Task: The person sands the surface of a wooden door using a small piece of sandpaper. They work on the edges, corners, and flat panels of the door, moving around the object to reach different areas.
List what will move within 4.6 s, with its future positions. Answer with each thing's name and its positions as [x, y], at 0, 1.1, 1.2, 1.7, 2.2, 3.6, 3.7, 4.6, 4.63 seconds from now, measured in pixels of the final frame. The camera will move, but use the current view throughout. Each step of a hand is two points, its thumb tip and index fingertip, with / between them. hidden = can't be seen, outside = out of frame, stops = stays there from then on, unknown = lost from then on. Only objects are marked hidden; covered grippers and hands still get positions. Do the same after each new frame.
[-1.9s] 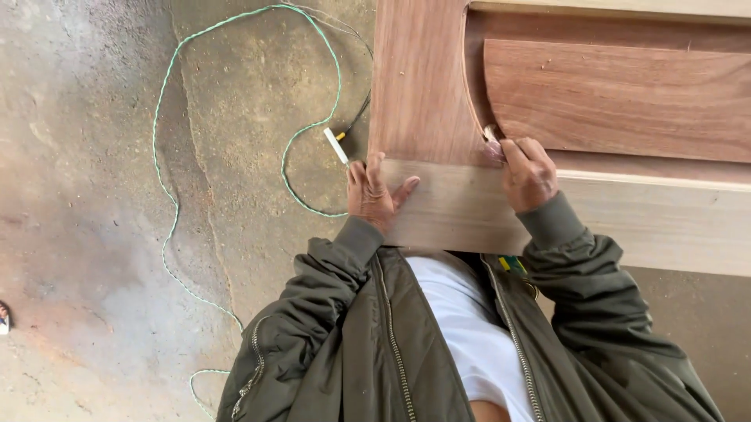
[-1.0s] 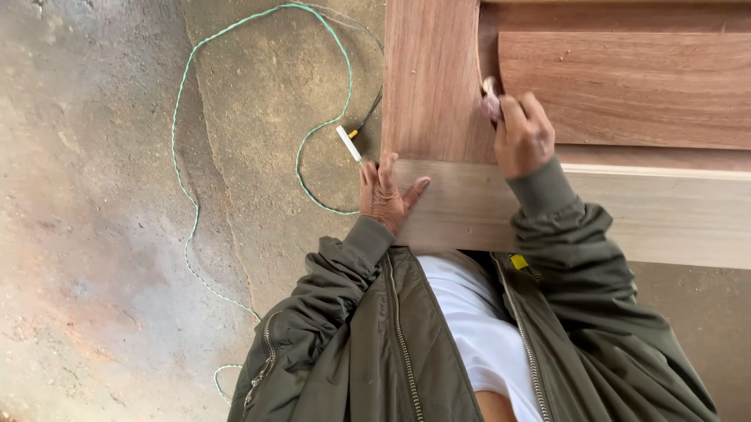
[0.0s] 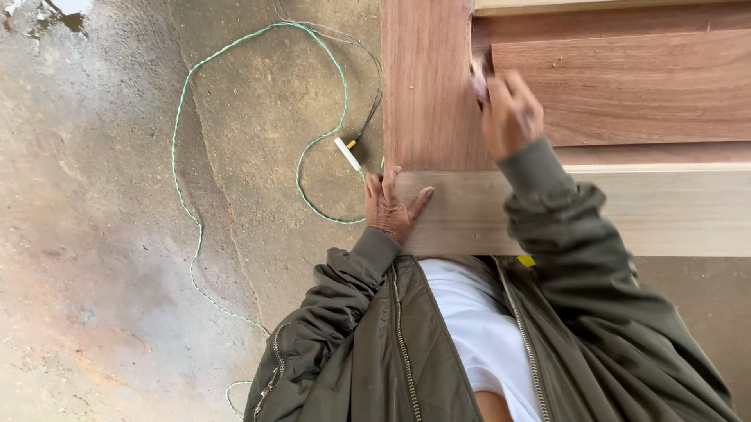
small folded piece of sandpaper: [479, 80] [499, 130] [489, 111] [525, 157] [511, 149] [476, 77] [473, 55] [511, 149] [517, 155]
right hand: [492, 95]/[491, 93] [507, 139]/[504, 131] [501, 122]/[499, 118] [542, 160]/[528, 152] [526, 153]/[520, 149] [486, 97]/[487, 94] [484, 76]/[485, 71] [533, 150]/[519, 152] [538, 154]/[524, 154]

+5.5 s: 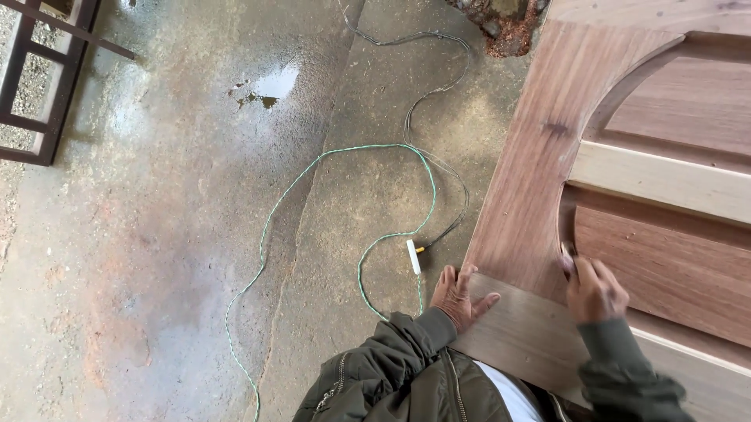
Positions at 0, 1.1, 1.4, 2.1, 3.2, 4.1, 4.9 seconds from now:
small folded piece of sandpaper: [568, 258] [564, 259] [559, 236] [634, 288] [588, 301] [576, 292] [579, 279]
right hand: [577, 259]/[575, 269] [576, 267]/[572, 265] [573, 245]/[570, 249] [625, 297]/[630, 293] [588, 304]/[601, 305] [575, 293]/[591, 300] [573, 276]/[586, 289]

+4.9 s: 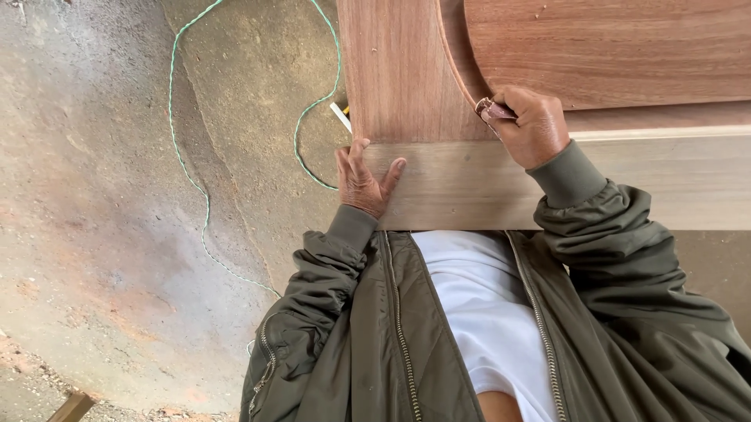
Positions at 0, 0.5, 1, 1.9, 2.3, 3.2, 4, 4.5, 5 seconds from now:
small folded piece of sandpaper: [493, 110] [482, 96] [462, 40] outside outside [458, 42] [504, 122] [495, 114] [495, 114]
right hand: [486, 108]/[502, 121] [478, 95]/[485, 99] [459, 40]/[476, 61] outside outside/[477, 5] [456, 48]/[460, 51] [498, 123]/[517, 131] [491, 121]/[499, 123] [490, 114]/[496, 121]

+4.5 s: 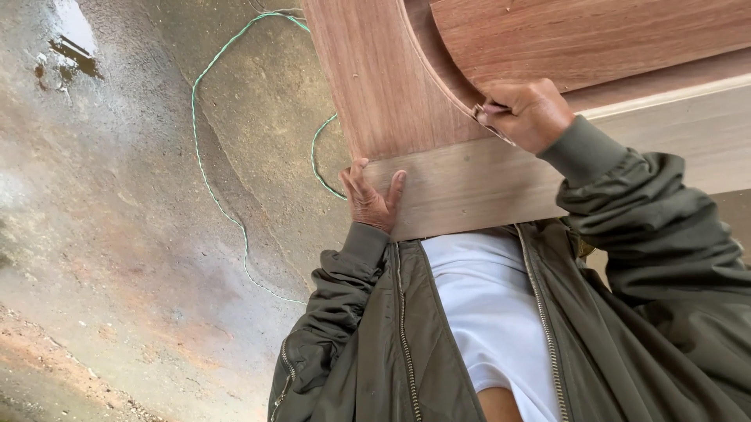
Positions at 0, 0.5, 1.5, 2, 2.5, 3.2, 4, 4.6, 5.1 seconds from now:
small folded piece of sandpaper: [488, 110] [487, 111] [439, 49] [436, 39] [517, 125] [482, 114] [468, 13] [580, 134] [490, 129]
left hand: [403, 174]/[365, 160] [402, 173]/[365, 161] [404, 175]/[367, 162] [403, 175]/[368, 161] [402, 174]/[367, 160] [402, 173]/[365, 160] [398, 166]/[362, 149] [497, 150]/[496, 120] [418, 103]/[402, 56]
right hand: [485, 117]/[493, 118] [482, 111]/[489, 117] [440, 52]/[464, 57] [434, 48]/[447, 56] [513, 123]/[514, 118] [486, 111]/[493, 118] [520, 12]/[522, 16] [570, 128]/[571, 123] [486, 124]/[489, 117]

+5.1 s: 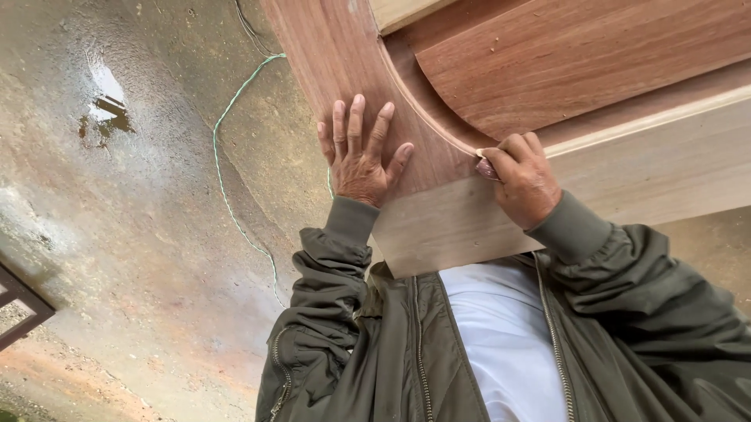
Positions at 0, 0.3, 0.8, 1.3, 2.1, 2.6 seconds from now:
small folded piece of sandpaper: [486, 165] [481, 159] [459, 150] [422, 120] [469, 153] [471, 155]
left hand: [411, 147]/[389, 107] [409, 147]/[388, 108] [409, 149]/[386, 107] [406, 148]/[385, 107] [387, 141]/[384, 109] [391, 144]/[383, 109]
right hand: [481, 161]/[483, 153] [475, 157]/[475, 148] [458, 142]/[457, 138] [433, 121]/[426, 112] [474, 145]/[476, 150] [469, 147]/[471, 150]

